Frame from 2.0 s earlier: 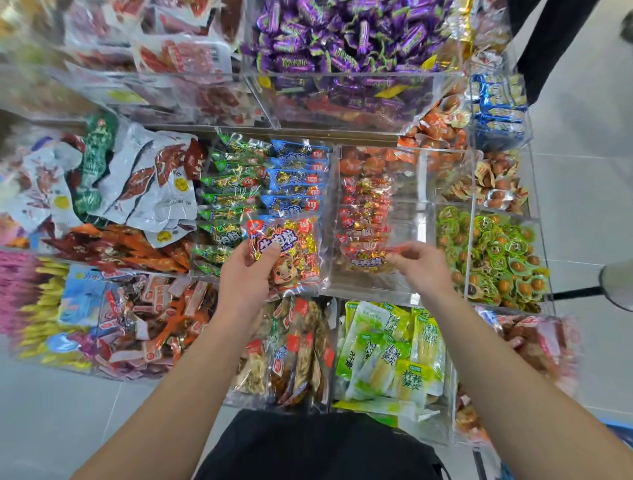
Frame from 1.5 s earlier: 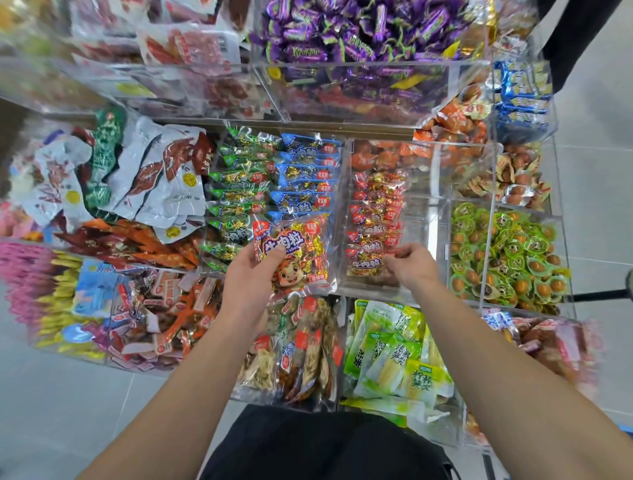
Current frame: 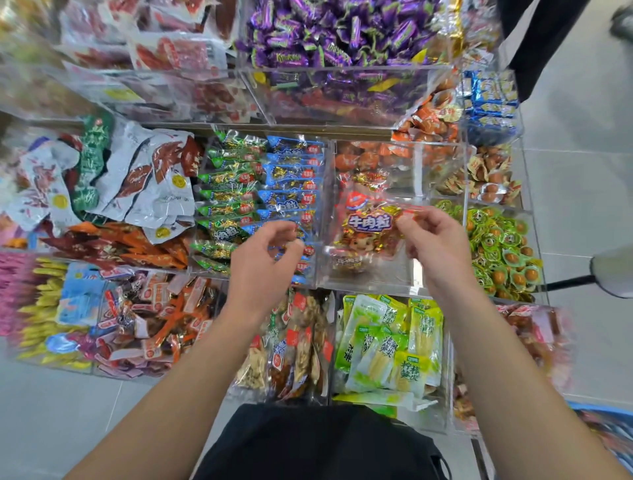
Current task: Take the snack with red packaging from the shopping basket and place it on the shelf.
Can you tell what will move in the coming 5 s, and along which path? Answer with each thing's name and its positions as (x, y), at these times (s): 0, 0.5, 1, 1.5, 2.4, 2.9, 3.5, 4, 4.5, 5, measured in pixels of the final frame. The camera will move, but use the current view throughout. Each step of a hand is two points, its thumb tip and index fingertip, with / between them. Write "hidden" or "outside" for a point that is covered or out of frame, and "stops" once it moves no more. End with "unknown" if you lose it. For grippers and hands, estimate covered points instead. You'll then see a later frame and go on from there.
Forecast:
red beef cubes snack packet: (368, 227) (351, 266) (350, 268) (351, 270) (351, 270) hidden hidden hidden hidden hidden
left hand: (296, 239)/(295, 225) (300, 268)/(288, 236) (299, 271)/(289, 242) (298, 276)/(291, 246) outside/(339, 472) outside outside outside outside outside
right hand: (399, 219)/(400, 216) (364, 270)/(368, 269) (366, 268)/(368, 266) (374, 272)/(381, 258) outside outside outside outside outside outside

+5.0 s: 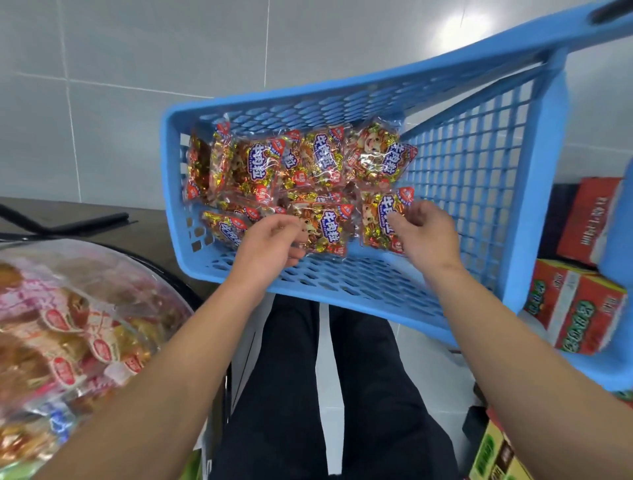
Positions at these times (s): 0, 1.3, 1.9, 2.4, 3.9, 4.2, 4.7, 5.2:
red beef cubes snack packet: (385, 218) (369, 217) (291, 219) (265, 218) outside outside outside outside
red beef cubes snack packet: (319, 226) (263, 218) (262, 198) (238, 200) hidden hidden hidden hidden
red beef cubes snack packet: (320, 158) (320, 158) (320, 158) (333, 160) outside hidden outside outside
left hand: (295, 221)/(303, 218) (260, 222)/(261, 204) (290, 220)/(283, 208) (265, 217)/(256, 210) outside outside outside unknown
right hand: (390, 211)/(399, 217) (379, 202)/(385, 205) (315, 177)/(320, 169) (338, 171)/(346, 175) unknown

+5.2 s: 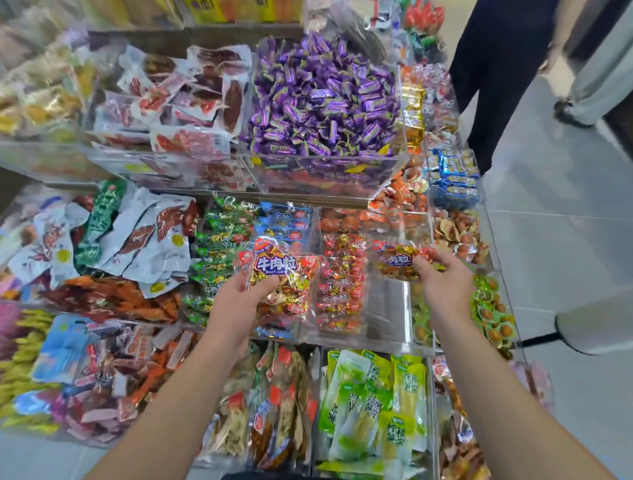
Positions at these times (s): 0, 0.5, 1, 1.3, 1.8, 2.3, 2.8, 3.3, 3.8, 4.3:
red beef cubes snack packet: (280, 277) (292, 250) (290, 250) (291, 252) (293, 251) (294, 250) (302, 257) (356, 237) (384, 240) (384, 248)
red beef cubes snack packet: hidden hidden hidden hidden hidden hidden (275, 240) (303, 252) stops
red beef cubes snack packet: (403, 260) (383, 240) (385, 244) (384, 246) (380, 241) (384, 243) hidden hidden hidden (383, 239)
left hand: (282, 272)/(260, 269) (288, 249)/(280, 254) (287, 244)/(268, 253) (288, 246)/(272, 254) (291, 241)/(271, 251) (295, 237)/(273, 249) (290, 262)/(286, 263) (310, 246)/(306, 249) (292, 243)/(295, 242) (290, 247)/(295, 247)
right hand: (415, 255)/(423, 247) (397, 235)/(401, 231) (384, 248)/(400, 236) (389, 247)/(396, 242) (385, 246)/(393, 238) (377, 257)/(404, 233) (373, 239)/(371, 234) (378, 236)/(387, 228) (403, 236)/(404, 225) (393, 256)/(399, 245)

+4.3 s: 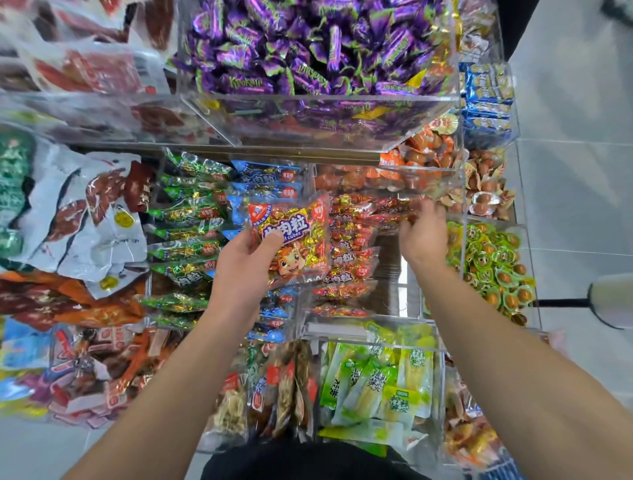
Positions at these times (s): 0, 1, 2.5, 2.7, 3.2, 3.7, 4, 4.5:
red beef cubes snack packet: (290, 240) (292, 241) (400, 214) (400, 218) (392, 229) (400, 233) stops
left hand: (275, 231)/(283, 230) (277, 230)/(283, 224) (295, 257)/(279, 219) (295, 256)/(279, 218) (293, 256)/(279, 218) (293, 255)/(279, 217) (292, 264)/(281, 230) (318, 423)/(321, 398)
right hand: (407, 222)/(415, 207) (392, 232)/(408, 221) (416, 202)/(420, 190) (417, 205)/(419, 192) (402, 238)/(405, 213) (386, 263)/(401, 242) (384, 268)/(402, 251) (362, 457)/(377, 428)

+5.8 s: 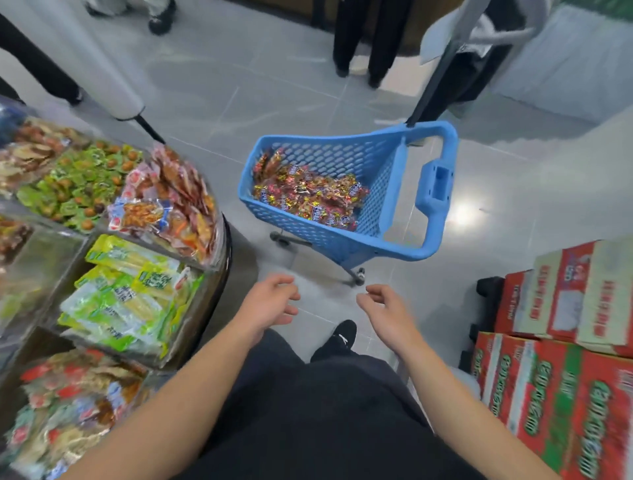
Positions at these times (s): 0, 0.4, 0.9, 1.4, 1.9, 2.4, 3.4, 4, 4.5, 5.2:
red beef cubes snack packet: hidden (350, 190) (350, 190) (350, 191) (316, 180) (262, 177) hidden hidden hidden hidden
red beef cubes snack packet: hidden (291, 172) (291, 172) (291, 172) (291, 172) (290, 171) (253, 172) (239, 162) (228, 179) (90, 389)
red beef cubes snack packet: hidden hidden (320, 184) (320, 184) (320, 184) (320, 184) (320, 184) (306, 187) (302, 175) (199, 267)
left hand: (292, 288)/(294, 280) (302, 212)/(305, 210) (302, 172)/(305, 173) (300, 188)/(303, 187) (309, 175)/(308, 171) (262, 169)/(262, 172) (257, 173)/(248, 167) (244, 162)/(234, 157) (232, 177)/(218, 169) (51, 395)/(45, 402)
right hand: (358, 295)/(364, 289) (362, 225)/(367, 224) (345, 189)/(351, 195) (348, 199)/(353, 208) (329, 186)/(328, 178) (288, 171)/(295, 179) (268, 157)/(277, 160) (300, 168)/(302, 167) (300, 141)/(298, 145) (180, 271)/(174, 265)

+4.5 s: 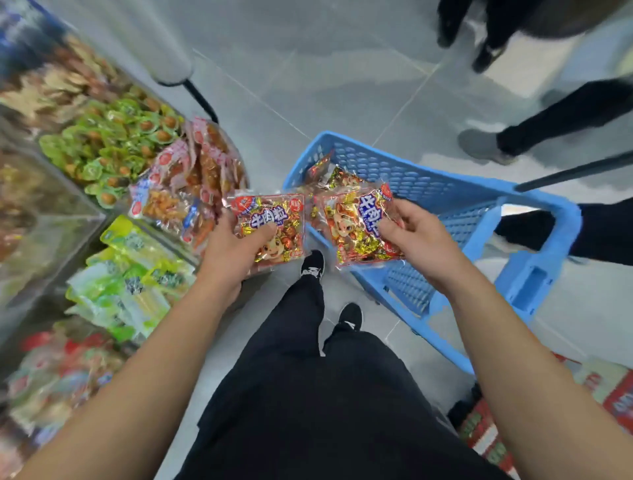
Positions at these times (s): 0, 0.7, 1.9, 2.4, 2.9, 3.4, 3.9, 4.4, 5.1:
red beef cubes snack packet: (269, 229) outside outside outside outside outside outside outside outside
red beef cubes snack packet: (360, 225) (197, 351) outside outside outside outside outside outside outside
left hand: (274, 226)/(260, 210) outside/(15, 460) outside outside outside outside outside outside outside
right hand: (375, 220)/(369, 209) (177, 391)/(172, 377) outside outside outside outside outside outside outside

